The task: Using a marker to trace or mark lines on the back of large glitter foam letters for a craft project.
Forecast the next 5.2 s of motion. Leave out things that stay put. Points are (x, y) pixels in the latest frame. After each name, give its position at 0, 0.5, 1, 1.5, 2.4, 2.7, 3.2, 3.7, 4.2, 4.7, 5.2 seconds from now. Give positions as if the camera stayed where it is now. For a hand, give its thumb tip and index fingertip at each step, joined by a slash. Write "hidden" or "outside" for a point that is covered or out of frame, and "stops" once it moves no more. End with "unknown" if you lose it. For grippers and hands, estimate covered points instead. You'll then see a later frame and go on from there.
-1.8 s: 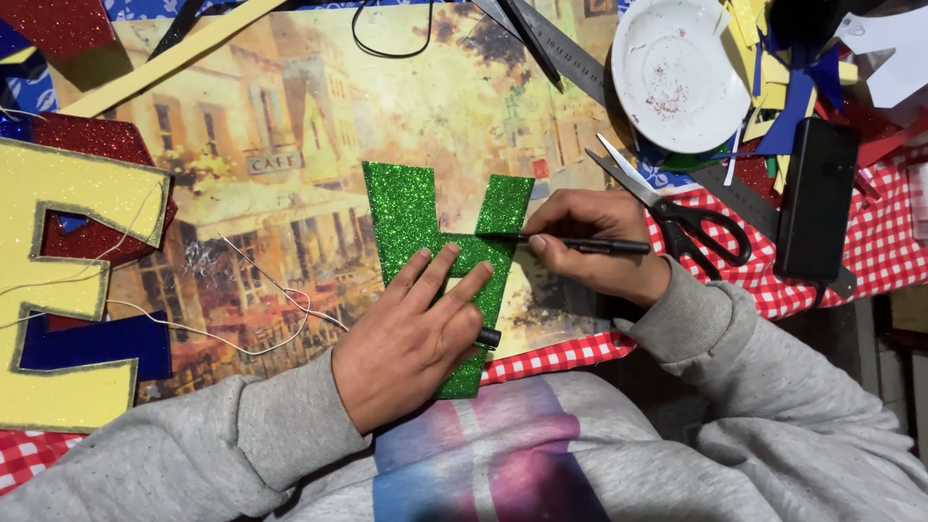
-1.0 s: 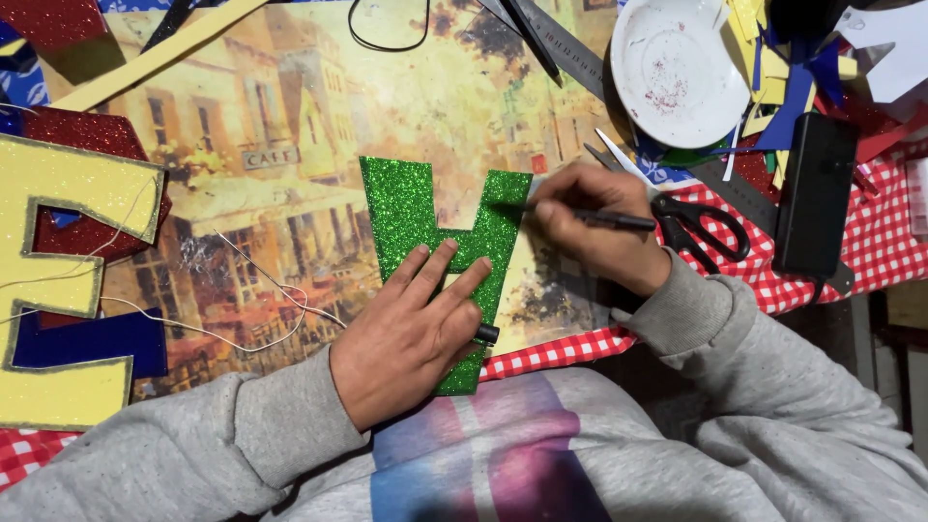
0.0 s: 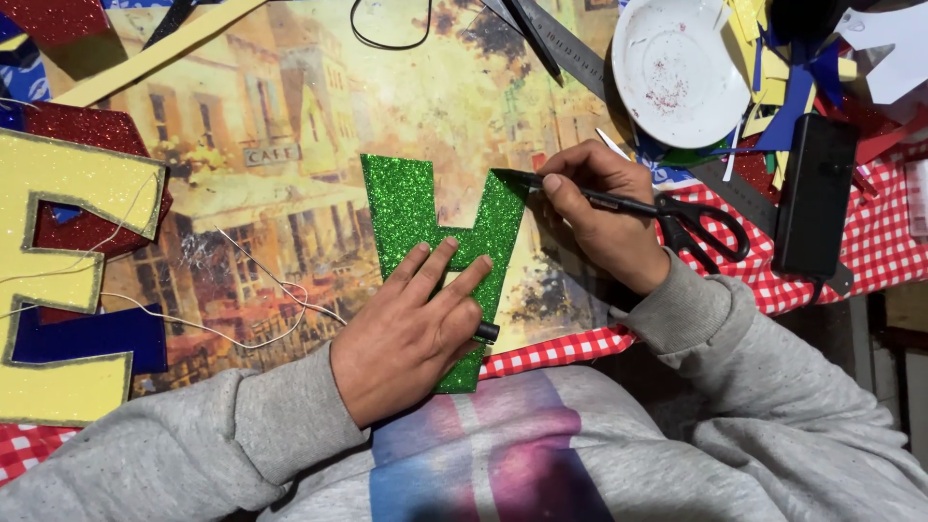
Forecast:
green glitter foam letter A: (447, 248) (448, 248) (447, 248) (447, 247) (448, 247) (448, 247) (448, 248) (436, 251) (468, 267) (473, 274) (473, 266)
black marker pen: (577, 193) (582, 188) (579, 189) (577, 197) (567, 231) (561, 236) (560, 235) (625, 190) (621, 200) (515, 195) (504, 198)
black marker cap: (486, 332) (487, 332) (487, 332) (485, 331) (486, 331) (486, 331) (486, 332) (486, 297) (489, 350) (494, 320) (491, 314)
left hand: (472, 347)/(460, 316) (475, 349)/(461, 318) (474, 350)/(460, 319) (473, 349)/(459, 315) (473, 349)/(461, 315) (474, 348)/(460, 317) (473, 349)/(461, 316) (486, 334)/(460, 291) (469, 370)/(459, 333) (479, 335)/(468, 305) (482, 328)/(467, 295)
right hand: (549, 181)/(547, 178) (554, 175)/(553, 174) (549, 177)/(548, 175) (548, 185)/(544, 181) (538, 229)/(533, 223) (533, 238)/(528, 231) (531, 236)/(526, 227) (607, 189)/(609, 163) (587, 194)/(588, 176) (482, 191)/(479, 179) (472, 197)/(469, 186)

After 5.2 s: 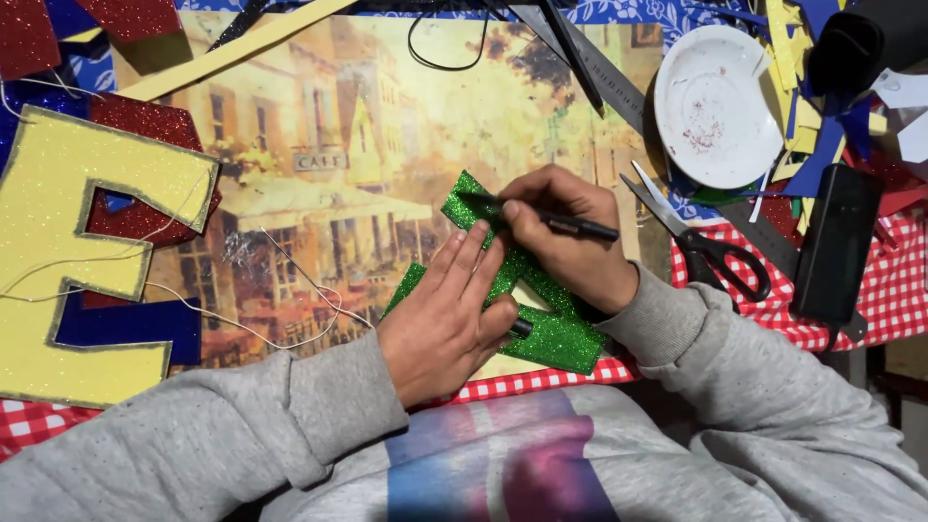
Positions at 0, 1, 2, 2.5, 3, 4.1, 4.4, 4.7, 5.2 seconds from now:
green glitter foam letter A: (505, 278) (503, 278) (502, 277) (502, 276) (504, 277) (504, 279) (502, 278) (501, 279) (479, 251)
black marker pen: (542, 216) (533, 223) (541, 218) (546, 204) (544, 216) (541, 213) (538, 221) (629, 178) (725, 214)
black marker cap: (519, 328) (518, 324) (517, 323) (517, 323) (517, 325) (518, 325) (516, 324) (513, 311) (496, 346)
left hand: (509, 340)/(497, 307) (511, 338)/(493, 306) (507, 337)/(492, 304) (507, 337)/(488, 307) (508, 339)/(491, 307) (508, 339)/(489, 310) (506, 340)/(490, 309) (489, 330)/(493, 291) (476, 359)/(473, 323)
right hand: (511, 212)/(508, 201) (505, 224)/(498, 209) (510, 217)/(504, 205) (519, 195)/(517, 187) (512, 213)/(507, 201) (513, 214)/(507, 202) (510, 220)/(503, 209) (605, 150)/(603, 146) (720, 194)/(711, 184)

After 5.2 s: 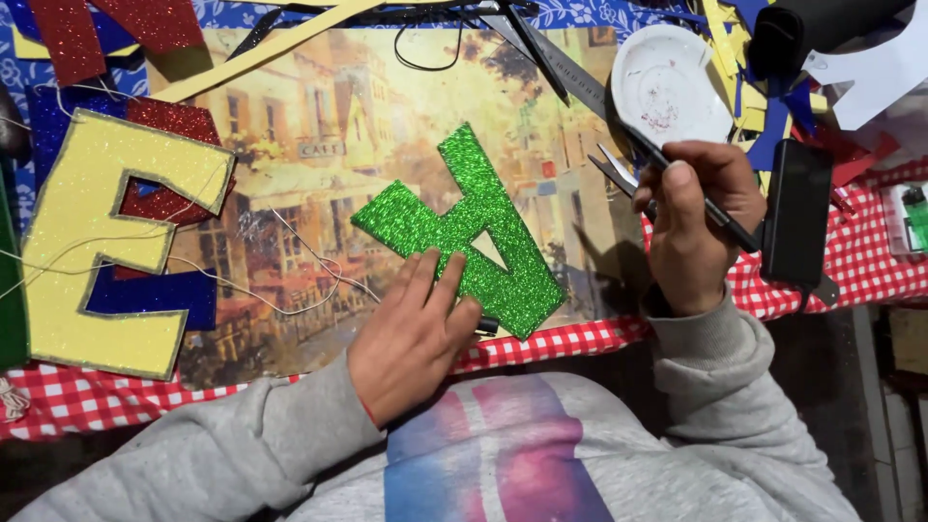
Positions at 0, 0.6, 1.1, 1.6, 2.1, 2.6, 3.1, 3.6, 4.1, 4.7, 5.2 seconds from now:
green glitter foam letter A: (467, 236) (481, 246) (484, 235) (480, 210) stops
black marker pen: (687, 186) (640, 268) (574, 244) (537, 282) (527, 286) (512, 300) (519, 293) (514, 292) (501, 298) (508, 301) (535, 283)
black marker cap: (487, 325) (464, 321) (506, 367) hidden hidden hidden hidden hidden hidden hidden hidden
left hand: (469, 338)/(464, 304) (466, 350)/(441, 306) (497, 391)/(476, 353) (514, 361)/(499, 340) (527, 358)/(496, 345) (526, 362)/(499, 314) (526, 362)/(506, 331) (523, 367)/(503, 322) (507, 369)/(507, 339) (518, 370)/(506, 336) (524, 361)/(503, 349)
right hand: (680, 167)/(673, 160) (622, 258)/(621, 238) (554, 237)/(554, 222) (514, 277)/(510, 264) (504, 278)/(501, 267) (491, 293)/(489, 277) (497, 288)/(492, 276) (492, 293)/(484, 280) (480, 298)/(475, 282) (488, 298)/(483, 284) (513, 272)/(512, 266)

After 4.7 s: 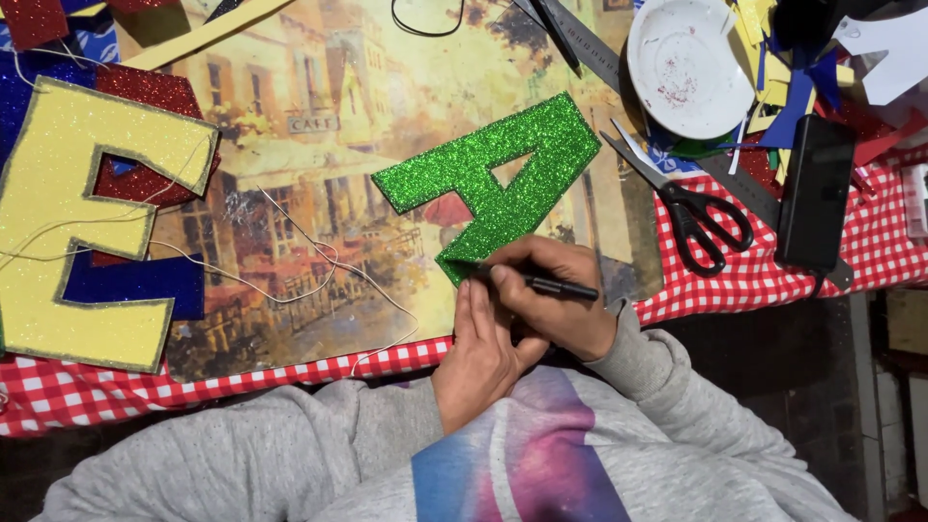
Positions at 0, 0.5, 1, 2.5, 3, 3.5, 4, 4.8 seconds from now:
green glitter foam letter A: (490, 181) (491, 185) (490, 183) (492, 181) (493, 183) (489, 185) (490, 183) (524, 218)
black marker pen: (522, 278) (550, 261) (553, 257) (536, 274) (544, 272) (528, 276) (519, 277) (656, 244)
left hand: (527, 350)/(515, 315) (534, 340)/(513, 328) (535, 337)/(511, 331) (541, 342)/(511, 296) (541, 341)/(514, 312) (532, 348)/(509, 299) (518, 349)/(517, 323) (498, 364)/(476, 310)
right hand: (501, 275)/(496, 261) (527, 249)/(526, 243) (529, 244)/(527, 238) (514, 266)/(511, 255) (518, 262)/(513, 253) (505, 275)/(497, 264) (497, 276)/(490, 261) (647, 224)/(643, 218)

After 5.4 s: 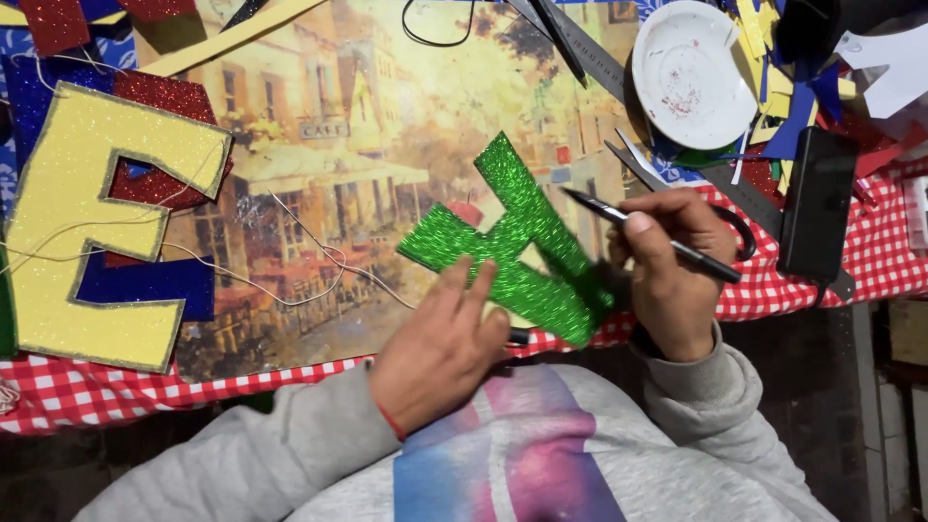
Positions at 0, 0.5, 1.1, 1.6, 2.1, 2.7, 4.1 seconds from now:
black marker pen: (651, 235) (528, 241) (527, 259) (523, 250) (511, 267) (517, 256) (510, 267)
black marker cap: (518, 338) (532, 353) stops
left hand: (497, 341)/(485, 318) (507, 355)/(498, 330) stops
right hand: (635, 216)/(630, 210) (506, 234)/(506, 228) (499, 253)/(499, 246) (500, 244)/(503, 236) (487, 264)/(488, 252) (491, 251)/(489, 249) (487, 265)/(486, 253)

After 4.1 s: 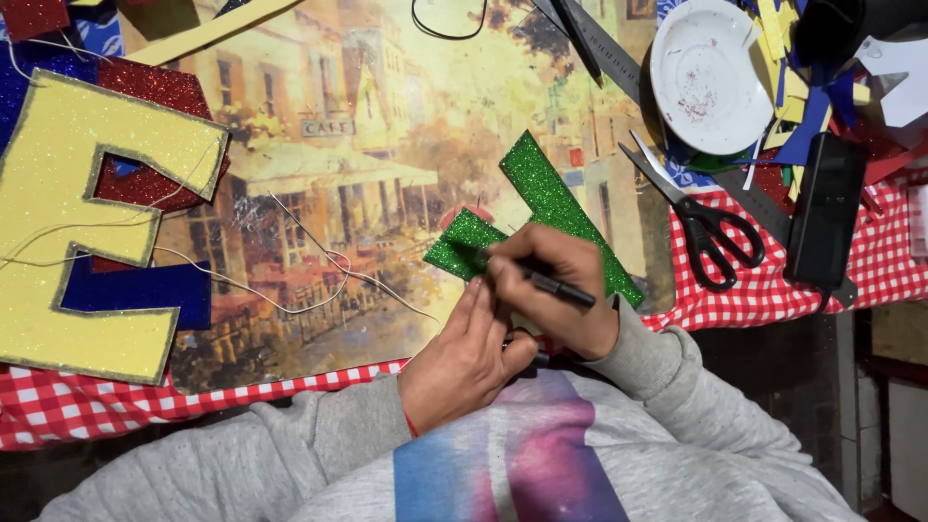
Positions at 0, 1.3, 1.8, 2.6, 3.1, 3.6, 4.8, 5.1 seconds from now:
green glitter foam letter A: (534, 235) (534, 235) (536, 233) (531, 242) (549, 249) (549, 260) (556, 233) (540, 232)
black marker pen: (523, 273) (511, 291) (511, 285) (534, 255) (702, 233) (641, 365) (628, 122) (639, 125)
black marker cap: (541, 360) (540, 360) (540, 358) (538, 359) (527, 343) (468, 349) (615, 63) (627, 76)
left hand: (509, 362)/(505, 338) (509, 362)/(504, 336) (511, 359)/(503, 337) (509, 361)/(501, 336) (534, 379)/(504, 335) (496, 346)/(450, 372) (445, 250)/(493, 178) (483, 267)/(477, 184)
right hand: (500, 270)/(498, 257) (488, 290)/(490, 277) (488, 285)/(493, 273) (510, 246)/(513, 245) (707, 219)/(705, 214) (637, 356)/(623, 346) (629, 96)/(676, 91) (633, 205)/(624, 206)

